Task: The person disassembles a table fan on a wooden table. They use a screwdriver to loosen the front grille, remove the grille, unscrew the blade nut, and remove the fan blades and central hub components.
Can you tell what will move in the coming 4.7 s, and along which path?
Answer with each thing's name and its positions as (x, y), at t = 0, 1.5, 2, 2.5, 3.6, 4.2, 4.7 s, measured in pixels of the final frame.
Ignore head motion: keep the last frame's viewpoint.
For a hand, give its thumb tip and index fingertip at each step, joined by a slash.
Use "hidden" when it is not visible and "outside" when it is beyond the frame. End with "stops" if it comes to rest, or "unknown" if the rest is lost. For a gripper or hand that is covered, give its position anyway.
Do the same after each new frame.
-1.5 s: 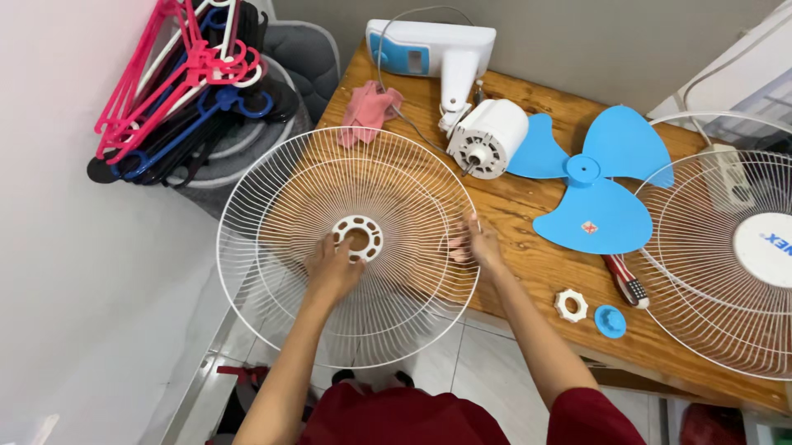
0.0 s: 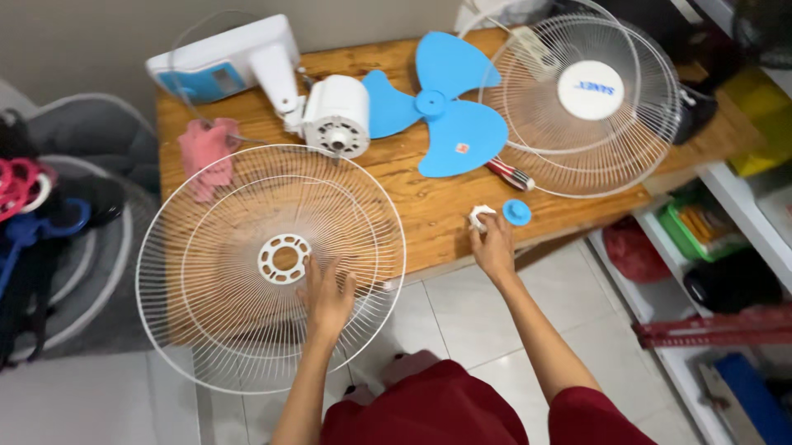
white wire rear fan grille with open hub: (285, 258) (308, 251) (303, 255) (290, 251) (294, 261) stops
white fan motor with blue and white base: (287, 94) (287, 94) (287, 94) (287, 94) (297, 102) (303, 101) (297, 100)
left hand: (353, 276)/(336, 257) (433, 204)/(420, 196) (416, 192)/(406, 184) (315, 254)/(300, 248) (286, 203)/(279, 193) (308, 114)/(294, 124) (305, 104)/(282, 118)
right hand: (471, 226)/(477, 216) (560, 182)/(554, 177) (538, 143)/(533, 135) (400, 186)/(395, 165) (337, 128)/(334, 96) (357, 121)/(348, 76) (352, 112)/(344, 82)

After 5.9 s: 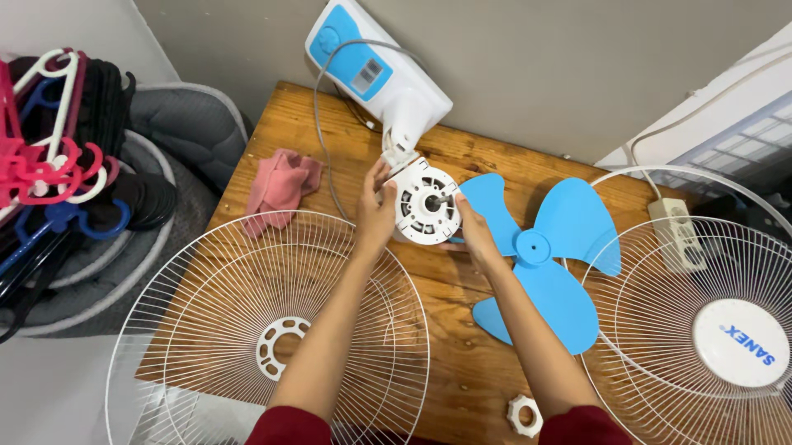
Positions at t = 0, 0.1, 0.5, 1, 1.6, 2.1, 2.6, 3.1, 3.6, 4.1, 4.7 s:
white wire rear fan grille with open hub: (286, 349) (286, 349) (286, 349) (286, 349) (286, 349) (302, 325) (311, 329) (360, 301) (443, 206) (448, 195) (448, 193)
left hand: (393, 181)/(382, 159) (394, 182)/(382, 160) (405, 192)/(388, 162) (404, 193)/(378, 163) (390, 222)/(365, 189) (180, 371)/(172, 347) (142, 425)/(124, 402) (116, 395)/(87, 358) (279, 211)/(271, 187) (315, 200)/(310, 181) (324, 205)/(321, 185)
right hand: (463, 199)/(446, 206) (462, 199)/(447, 205) (457, 203)/(444, 201) (458, 205)/(448, 197) (463, 222)/(472, 208) (434, 306)/(445, 286) (462, 328)/(454, 312) (568, 349)/(558, 322) (635, 265)/(629, 242) (613, 227)/(606, 213) (602, 225)/(595, 210)

